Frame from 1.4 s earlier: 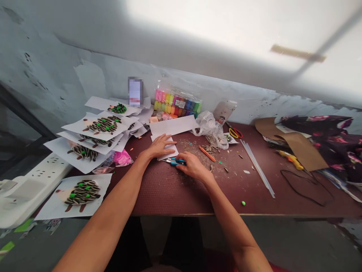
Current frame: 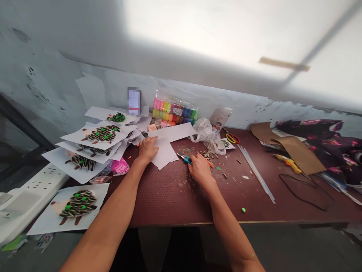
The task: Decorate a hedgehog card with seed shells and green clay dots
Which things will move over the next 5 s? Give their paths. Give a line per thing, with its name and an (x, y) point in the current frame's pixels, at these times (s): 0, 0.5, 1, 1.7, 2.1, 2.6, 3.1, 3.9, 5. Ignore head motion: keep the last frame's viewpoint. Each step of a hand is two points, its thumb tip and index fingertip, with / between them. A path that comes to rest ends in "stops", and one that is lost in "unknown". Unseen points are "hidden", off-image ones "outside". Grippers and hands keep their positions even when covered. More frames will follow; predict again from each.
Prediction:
small white paper squares: (163, 153) (168, 152) (182, 136) (194, 136) (192, 139) (178, 133) (184, 132) (184, 132) hidden
long white paper strip: (171, 133) (171, 133) (171, 133) (179, 134) (170, 111) (169, 114) (170, 146) (169, 149) (163, 153)
left hand: (156, 146)/(158, 138) (164, 139)/(163, 141) (153, 137)/(151, 131) (160, 136)/(161, 132) (151, 124)/(153, 121) (156, 131)/(157, 130) (170, 145)/(168, 145) (167, 147)/(167, 146) (165, 143)/(160, 132)
right hand: (189, 163)/(189, 162) (175, 153)/(180, 138) (188, 139)/(187, 140) (198, 142)/(197, 143) (197, 144)/(195, 142) (182, 133)/(180, 129) (175, 145)/(174, 144) (177, 146)/(181, 147) (177, 149)/(175, 143)

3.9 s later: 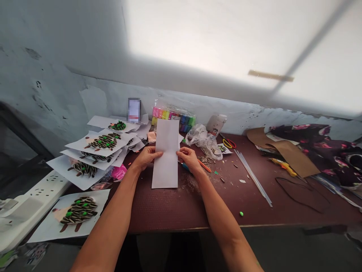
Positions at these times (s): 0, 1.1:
left hand: (166, 153)/(165, 152) (163, 149)/(158, 139)
right hand: (175, 151)/(179, 153) (175, 154)/(173, 149)

